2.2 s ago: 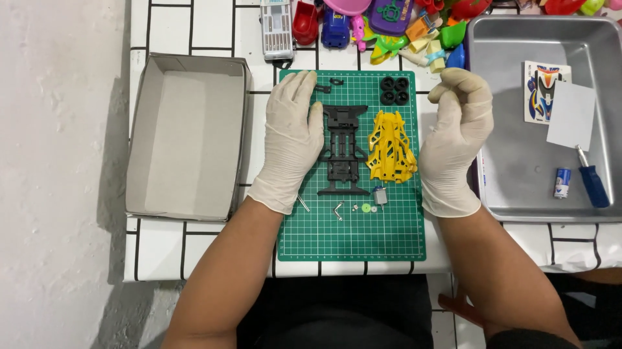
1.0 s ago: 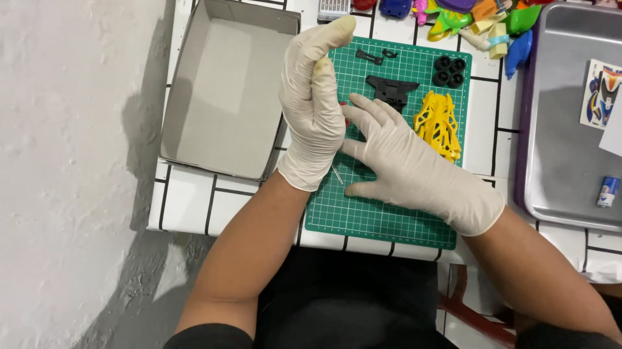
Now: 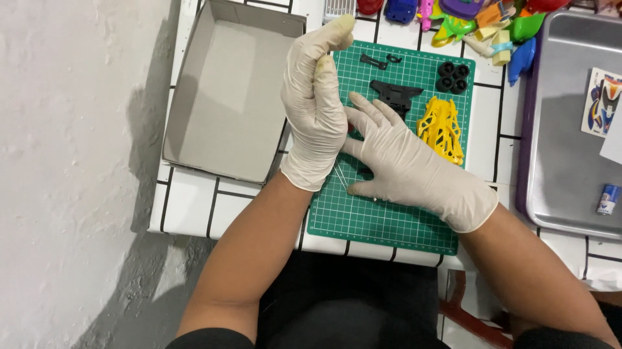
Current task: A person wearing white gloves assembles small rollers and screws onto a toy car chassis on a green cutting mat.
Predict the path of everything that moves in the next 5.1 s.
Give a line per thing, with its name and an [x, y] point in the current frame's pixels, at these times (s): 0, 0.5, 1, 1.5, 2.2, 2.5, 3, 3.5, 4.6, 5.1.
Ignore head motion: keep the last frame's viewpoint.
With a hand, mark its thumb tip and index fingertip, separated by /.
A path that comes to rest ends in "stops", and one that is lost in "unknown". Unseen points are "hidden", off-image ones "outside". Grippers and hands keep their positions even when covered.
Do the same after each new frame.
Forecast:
thin metal axle rod: [343, 174] [343, 175] [419, 126] [450, 120] [452, 103] [453, 102] [447, 102] [433, 106] [483, 74] hidden
left hand: [324, 59]/[343, 26] [330, 58]/[347, 25] [400, 90]/[423, 56] [444, 107]/[454, 100] [444, 107]/[446, 87] [439, 101]/[440, 91] [431, 92]/[437, 86] [434, 98]/[440, 89] [447, 99]/[452, 76] [437, 87]/[445, 69]
right hand: [348, 192]/[326, 139] [348, 191]/[321, 128] [428, 153]/[420, 103] [481, 124]/[434, 98] [476, 96]/[478, 93] [490, 96]/[490, 92] [456, 98]/[467, 86] [441, 103]/[446, 105] [495, 81]/[490, 77] [475, 86]/[469, 83]

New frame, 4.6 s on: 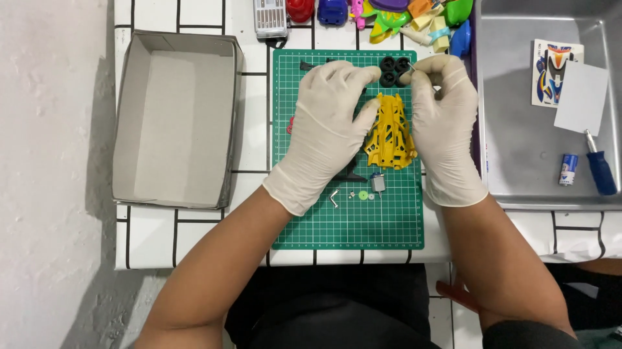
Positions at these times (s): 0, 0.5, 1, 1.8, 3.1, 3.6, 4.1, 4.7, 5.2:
thin metal axle rod: [412, 68] hidden hidden [371, 107] [364, 111] [366, 114] [363, 99] [363, 99] [361, 107]
black toy wheel: [388, 79] [389, 79] [389, 78] [349, 102] [346, 106] [349, 110] [333, 96] [334, 97] [340, 102]
left hand: [377, 99]/[378, 76] [377, 85]/[381, 67] [375, 82]/[388, 55] [354, 109]/[356, 77] [349, 113]/[351, 85] [355, 117]/[355, 90] [340, 102]/[339, 74] [340, 100]/[339, 72] [348, 109]/[345, 83]
right hand: [421, 75]/[414, 72] [409, 80]/[402, 78] [407, 81]/[400, 80] [374, 108]/[372, 104] [370, 111]/[364, 105] [368, 114]/[359, 110] [375, 102]/[381, 83] [387, 93]/[384, 97] [368, 108]/[368, 103]

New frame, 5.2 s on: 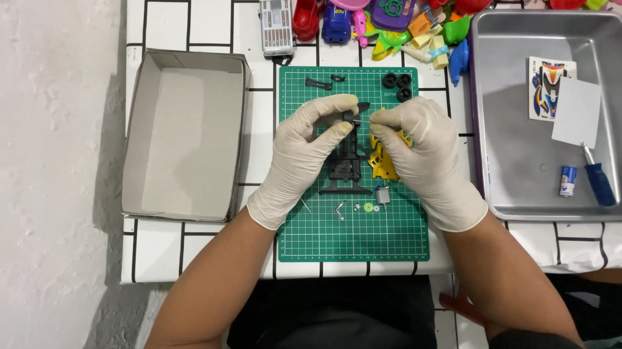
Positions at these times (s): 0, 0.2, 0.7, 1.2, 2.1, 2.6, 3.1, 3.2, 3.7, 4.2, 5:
left hand: [356, 124]/[353, 99] [355, 125]/[353, 102] [363, 131]/[362, 108] [360, 131]/[360, 109] [362, 133]/[360, 106] [354, 122]/[353, 100] [339, 110]/[340, 87] [342, 113]/[340, 88] [350, 116]/[348, 91] [354, 119]/[346, 84] [357, 123]/[350, 89]
right hand: [373, 122]/[374, 117] [376, 122]/[377, 121] [379, 120]/[377, 121] [368, 129]/[366, 124] [371, 128]/[366, 130] [368, 131]/[364, 116] [385, 112]/[383, 111] [390, 111]/[386, 114] [385, 115]/[384, 116] [383, 116]/[384, 112] [381, 118]/[381, 116]

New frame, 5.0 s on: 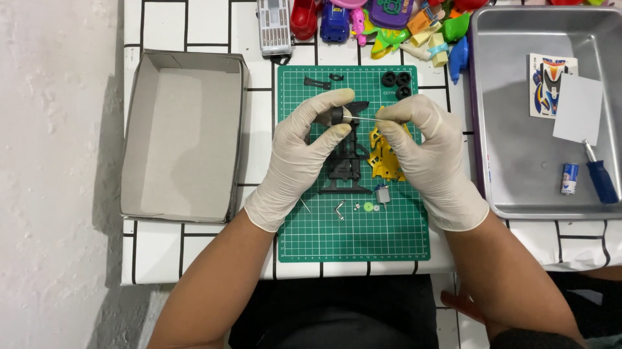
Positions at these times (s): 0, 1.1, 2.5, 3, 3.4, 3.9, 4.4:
thin metal axle rod: [365, 118] [366, 119] [368, 117] [369, 118] [370, 121] [374, 129] [369, 131]
black toy wheel: [337, 115] [337, 116] [340, 115] [340, 115] [344, 119] [351, 128] [352, 128]
left hand: [356, 122]/[348, 88] [356, 125]/[349, 91] [356, 123]/[348, 85] [355, 124]/[349, 87] [359, 127]/[355, 94] [367, 138]/[363, 107] [366, 139]/[362, 108]
right hand: [379, 117]/[379, 115] [380, 118]/[381, 118] [382, 116]/[386, 114] [383, 116]/[386, 113] [371, 123]/[374, 110] [365, 130]/[365, 121] [366, 132]/[362, 129]

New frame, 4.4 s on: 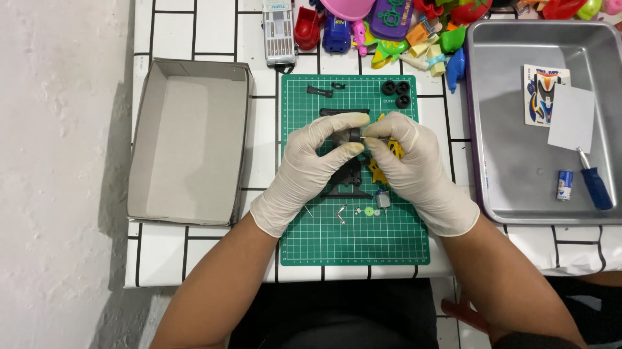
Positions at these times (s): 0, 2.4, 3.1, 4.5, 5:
thin metal axle rod: [370, 138] [412, 108] [399, 115] hidden hidden
black toy wheel: [355, 135] [390, 96] [379, 109] [387, 108] [386, 109]
left hand: [367, 145]/[364, 116] outside [320, 183]/[335, 183] [293, 106]/[309, 95] [292, 106]/[307, 96]
right hand: [368, 138]/[364, 136] [411, 98]/[410, 101] [402, 105]/[400, 107] [394, 96]/[396, 88] [395, 96]/[396, 86]

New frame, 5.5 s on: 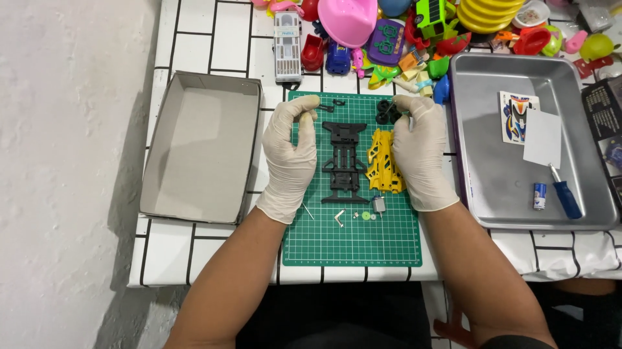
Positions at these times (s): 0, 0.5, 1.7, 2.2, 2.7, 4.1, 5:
thin metal axle rod: [308, 211] [308, 211] [308, 211] [308, 211] hidden [375, 130] [370, 135]
black toy wheel: [383, 106] [383, 106] [404, 90] [347, 132] [291, 106] [342, 118] [357, 128]
left hand: [304, 111]/[317, 101] [305, 110]/[318, 100] [329, 120]/[333, 105] [347, 138]/[350, 116] [297, 109]/[283, 95] [345, 124]/[340, 100] [359, 131]/[357, 110]
right hand: [403, 117]/[395, 101] [407, 103]/[395, 94] [403, 104]/[400, 79] [349, 136]/[343, 120] [303, 199]/[319, 200] [373, 141]/[373, 123] [380, 142]/[372, 131]

